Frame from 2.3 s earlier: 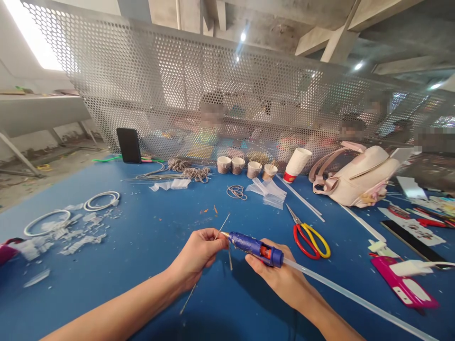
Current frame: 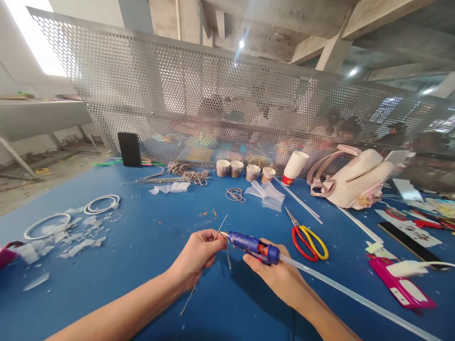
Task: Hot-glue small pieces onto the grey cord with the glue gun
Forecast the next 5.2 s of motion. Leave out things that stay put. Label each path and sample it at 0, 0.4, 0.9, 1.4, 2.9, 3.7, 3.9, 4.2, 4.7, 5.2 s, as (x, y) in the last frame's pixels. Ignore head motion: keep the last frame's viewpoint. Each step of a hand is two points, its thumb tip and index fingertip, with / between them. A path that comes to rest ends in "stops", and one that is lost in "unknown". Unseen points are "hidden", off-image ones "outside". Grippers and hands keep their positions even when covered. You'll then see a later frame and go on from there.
blue hot glue gun: (254, 247) (254, 247) (262, 248) (265, 218) stops
stiff grey cord piece: (205, 260) (205, 260) (204, 258) (202, 255) (204, 251) (207, 249) (207, 249) (208, 250) (206, 251) (208, 243)
left hand: (231, 237)/(223, 245) (231, 238)/(223, 246) (228, 238)/(221, 244) (223, 234)/(217, 239) (228, 234)/(223, 241) (219, 227)/(221, 236) (221, 230)/(222, 237) (225, 235)/(222, 245) (225, 235)/(216, 243) (224, 239)/(209, 243)
right hand: (248, 253)/(249, 262) (249, 255)/(250, 262) (255, 257)/(258, 256) (257, 222)/(257, 229) (222, 237)/(222, 242) (234, 229)/(234, 236) (235, 229)/(235, 236) (235, 228)/(236, 235) (234, 229)/(236, 236) (233, 233)/(234, 239)

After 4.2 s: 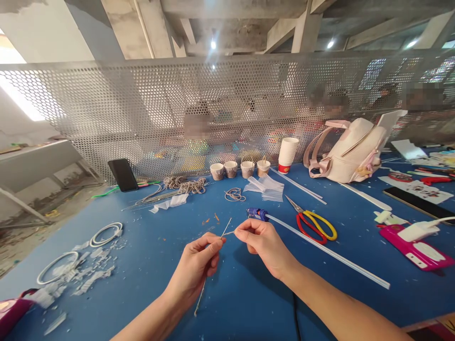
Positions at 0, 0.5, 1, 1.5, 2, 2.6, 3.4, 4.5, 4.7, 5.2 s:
left hand: (225, 240)/(224, 251) (225, 240)/(219, 250) (225, 244)/(212, 251) (220, 237)/(224, 247) (225, 242)/(220, 250) (222, 238)/(221, 243) (224, 239)/(220, 252) (220, 237)/(217, 248) (222, 236)/(219, 245) (217, 233)/(215, 241)
right hand: (234, 231)/(237, 238) (233, 232)/(236, 239) (232, 236)/(235, 242) (235, 231)/(238, 237) (232, 231)/(236, 238) (232, 232)/(236, 239) (233, 232)/(236, 237) (261, 242)/(259, 245) (271, 233)/(272, 227) (258, 228)/(255, 237)

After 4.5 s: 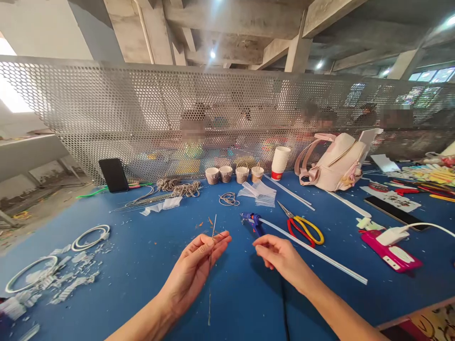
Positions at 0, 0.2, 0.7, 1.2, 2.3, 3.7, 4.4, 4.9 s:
blue hot glue gun: (255, 222) (255, 223) (257, 221) (255, 239) stops
right hand: (255, 245)/(252, 248) (264, 237)/(264, 232) (252, 232)/(249, 241) (247, 249)/(247, 256) (247, 247)/(247, 255) (246, 248)/(252, 258) stops

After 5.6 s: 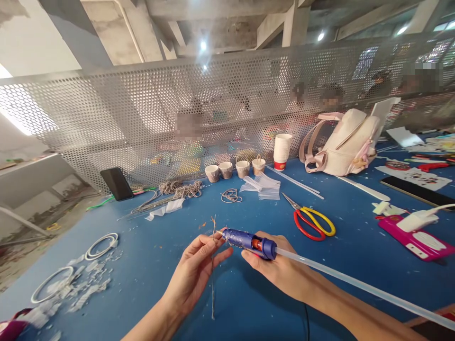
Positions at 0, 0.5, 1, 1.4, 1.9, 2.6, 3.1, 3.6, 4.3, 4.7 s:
blue hot glue gun: (251, 243) (252, 244) (252, 244) (250, 243) (251, 244) (252, 244) (251, 244) (250, 245) (253, 243) (262, 215)
right hand: (246, 250)/(254, 260) (249, 249)/(252, 255) (247, 251)/(255, 260) (247, 251)/(256, 259) (246, 249)/(253, 259) (246, 250)/(254, 259) (246, 251)/(254, 260) (246, 249)/(255, 259) (249, 248)/(253, 255) (256, 217)/(256, 225)

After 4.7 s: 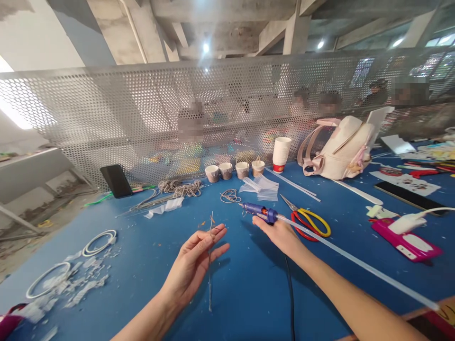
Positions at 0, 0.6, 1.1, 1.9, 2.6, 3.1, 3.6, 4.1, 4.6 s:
stiff grey cord piece: (210, 254) (205, 258) (210, 264) (213, 241) (205, 251) (207, 254) (205, 262) (208, 265) (212, 269)
left hand: (212, 235)/(210, 244) (209, 237)/(206, 246) (214, 245)/(210, 257) (216, 243)/(210, 254) (215, 239)/(217, 254) (221, 247)/(216, 255) (218, 242)/(215, 248) (218, 242)/(216, 252) (221, 243)/(218, 255)
right hand: (255, 216)/(255, 224) (275, 251)/(288, 262) (226, 239)/(223, 241) (238, 237)/(238, 243) (238, 240)/(239, 247) (235, 242)/(238, 250) (236, 239)/(238, 250) (236, 235)/(241, 245) (233, 236)/(238, 245)

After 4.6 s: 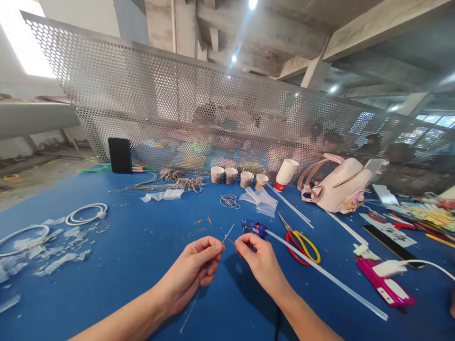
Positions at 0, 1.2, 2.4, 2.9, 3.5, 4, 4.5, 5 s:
blue hot glue gun: (255, 229) (255, 229) (255, 229) (256, 230) (265, 236) stops
stiff grey cord piece: (210, 267) (202, 266) (203, 264) (212, 253) (221, 241) stops
left hand: (226, 243)/(219, 254) (220, 241)/(214, 246) (214, 235)/(210, 241) (225, 233)/(223, 235) (234, 226)/(231, 228) stops
right hand: (236, 240)/(236, 250) (235, 241)/(233, 249) (250, 255)/(252, 255) (251, 237)/(253, 240) (255, 240)/(261, 257) stops

